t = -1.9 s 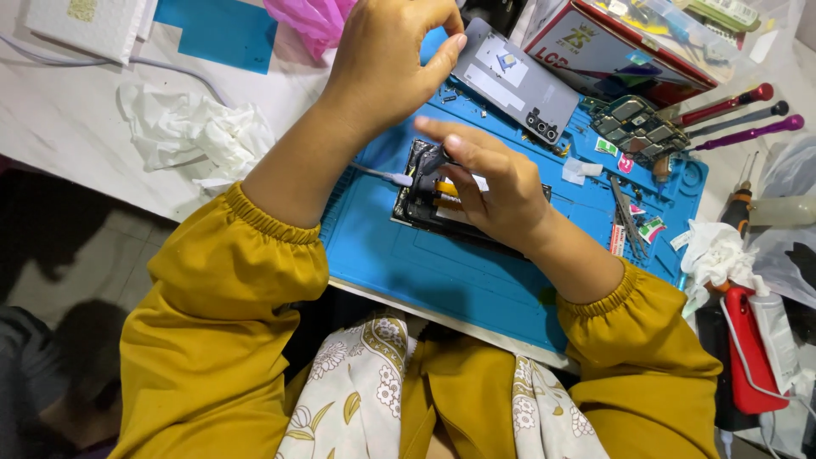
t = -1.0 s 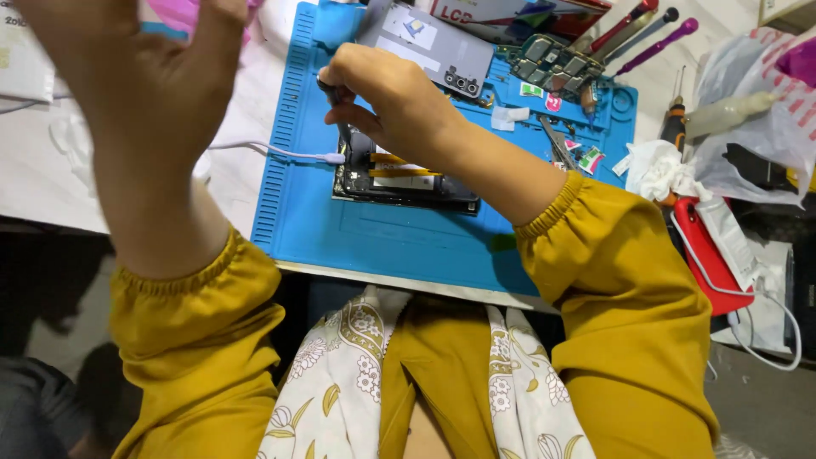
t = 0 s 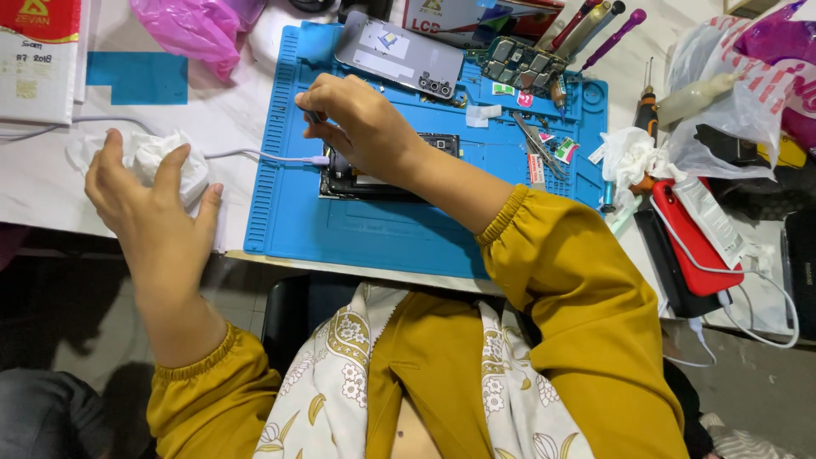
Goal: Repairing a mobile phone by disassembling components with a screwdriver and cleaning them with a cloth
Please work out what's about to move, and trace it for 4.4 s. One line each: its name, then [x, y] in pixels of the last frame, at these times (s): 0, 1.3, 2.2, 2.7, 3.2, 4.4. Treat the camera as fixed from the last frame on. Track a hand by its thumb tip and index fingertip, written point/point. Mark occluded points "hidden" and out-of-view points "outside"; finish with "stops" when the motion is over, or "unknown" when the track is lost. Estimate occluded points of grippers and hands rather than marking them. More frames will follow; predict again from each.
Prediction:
black smartphone with open back: [389, 172] [389, 172] [389, 172] [391, 166] [389, 159] [395, 137]
crumpled white tissue: [159, 163] [294, 215] [499, 140] [482, 184] stops
gray metal precision screwdriver: [315, 122] [496, 140] hidden hidden hidden hidden
pale lavender charging cable: [229, 153] [229, 153] [229, 153] [229, 153] [229, 153] [174, 168]
left hand: [213, 186]/[187, 153] [267, 216]/[294, 207] [277, 170]/[268, 153] [316, 194]/[307, 156] [329, 199]/[322, 160] [301, 148]/[298, 136]
right hand: [304, 126]/[302, 108] [503, 153]/[482, 121] [537, 156]/[513, 138] [430, 205]/[411, 155] [436, 193]/[405, 162] [428, 151]/[413, 120]

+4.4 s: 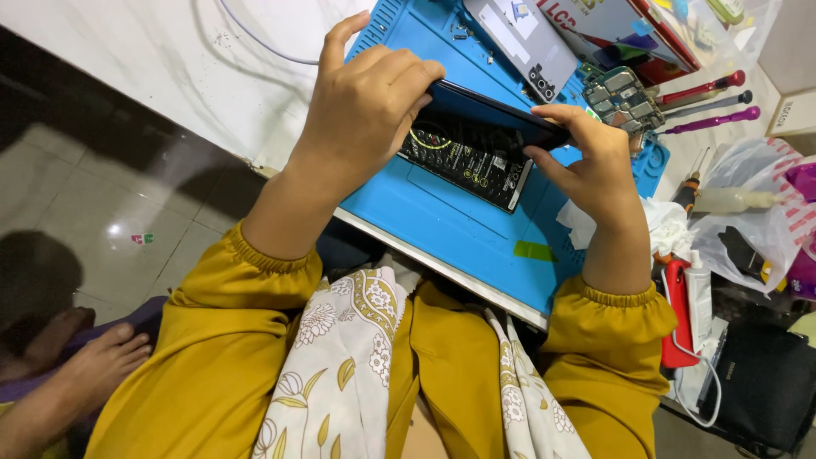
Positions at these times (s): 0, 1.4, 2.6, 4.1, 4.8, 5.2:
black smartphone with open back: [487, 115] outside outside outside outside outside
curved metal tweezers: hidden hidden hidden [623, 193] [537, 45] [576, 4]
pale lavender charging cable: [255, 38] outside [126, 6] outside outside outside
left hand: [420, 88]/[435, 76] [364, 40]/outside [303, 11]/outside outside outside [378, 13]/outside
right hand: [528, 148]/[536, 112] [439, 36]/outside [778, 178]/[792, 172] [625, 192]/[629, 185] [556, 26]/[550, 28] outside

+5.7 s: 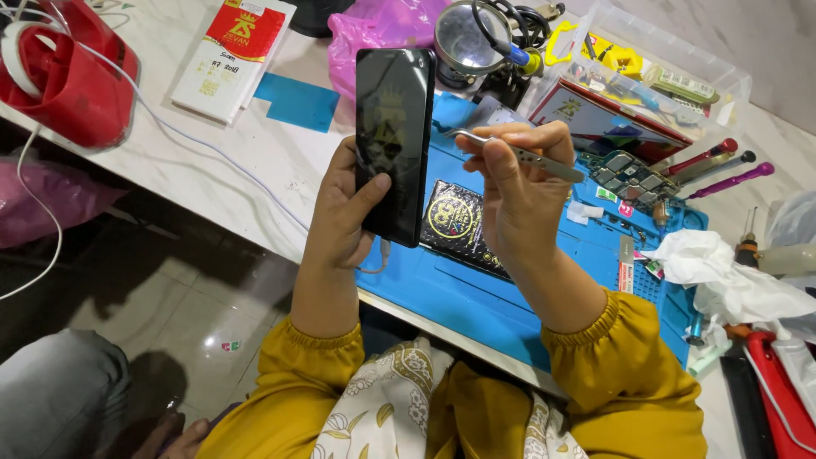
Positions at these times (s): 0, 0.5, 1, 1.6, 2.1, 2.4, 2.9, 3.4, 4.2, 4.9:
curved metal tweezers: [523, 156] [593, 114] [591, 116] [487, 122] [454, 153] [448, 153] [442, 155] [443, 155] stops
pale lavender charging cable: [229, 159] [220, 161] [219, 167] [209, 166] [215, 166] [217, 166] [216, 167] [215, 169] [199, 169] [204, 167]
left hand: [386, 172]/[378, 145] [382, 175]/[376, 142] [381, 177]/[374, 145] [379, 175]/[372, 145] [380, 176]/[374, 148] [383, 178]/[375, 147] [388, 181]/[376, 146] [394, 188]/[377, 145] [415, 220]/[376, 154] [413, 214]/[373, 152]
right hand: [493, 146]/[512, 145] [582, 117]/[609, 112] [587, 119]/[638, 126] [493, 133]/[492, 127] [466, 155]/[446, 151] [466, 154]/[445, 150] [464, 156]/[440, 154] [472, 156]/[444, 155] stops

